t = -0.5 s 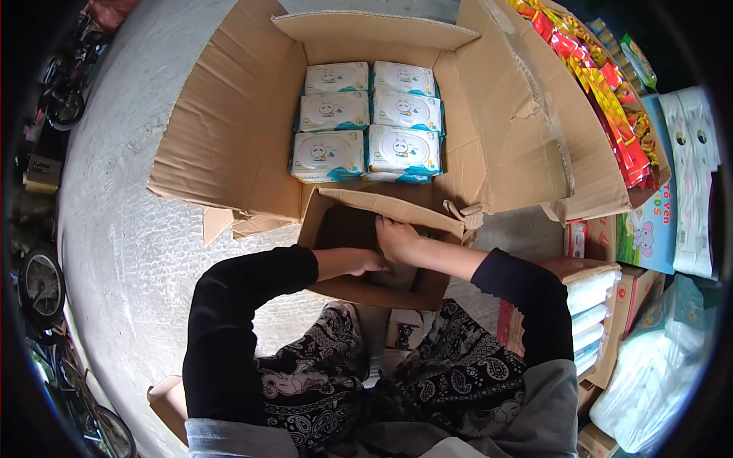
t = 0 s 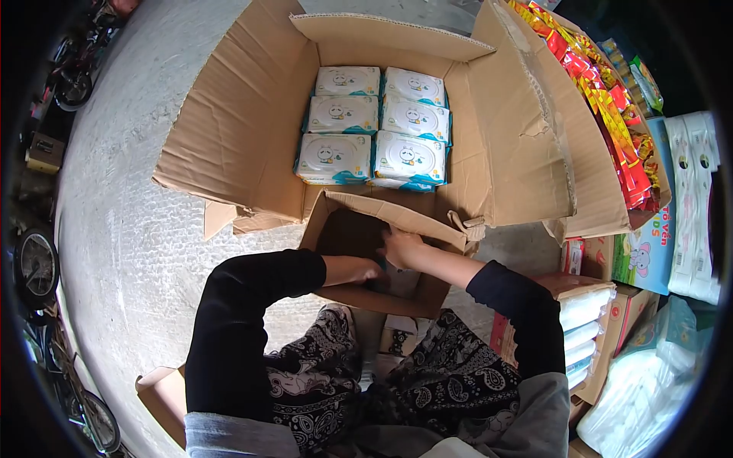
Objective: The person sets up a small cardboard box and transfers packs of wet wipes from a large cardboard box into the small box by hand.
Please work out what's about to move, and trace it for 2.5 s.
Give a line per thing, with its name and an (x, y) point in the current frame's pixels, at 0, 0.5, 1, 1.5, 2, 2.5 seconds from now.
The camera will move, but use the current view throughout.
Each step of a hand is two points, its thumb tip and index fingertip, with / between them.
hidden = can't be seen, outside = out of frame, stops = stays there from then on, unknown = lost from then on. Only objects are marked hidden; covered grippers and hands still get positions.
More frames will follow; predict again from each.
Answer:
white and teal wet wipes pack: (397, 277) (385, 257) (369, 246) (377, 240) (388, 247) (372, 153)
left hand: (387, 286)/(386, 285) (371, 261)/(365, 259) (372, 242)/(363, 238) (382, 229)/(383, 239) (388, 232)/(399, 243) (382, 159)/(398, 154)
right hand: (384, 250)/(390, 231) (404, 245)/(391, 224) (391, 237)/(373, 214) (388, 256)/(391, 232) (430, 237)/(431, 245) (441, 160)/(414, 165)

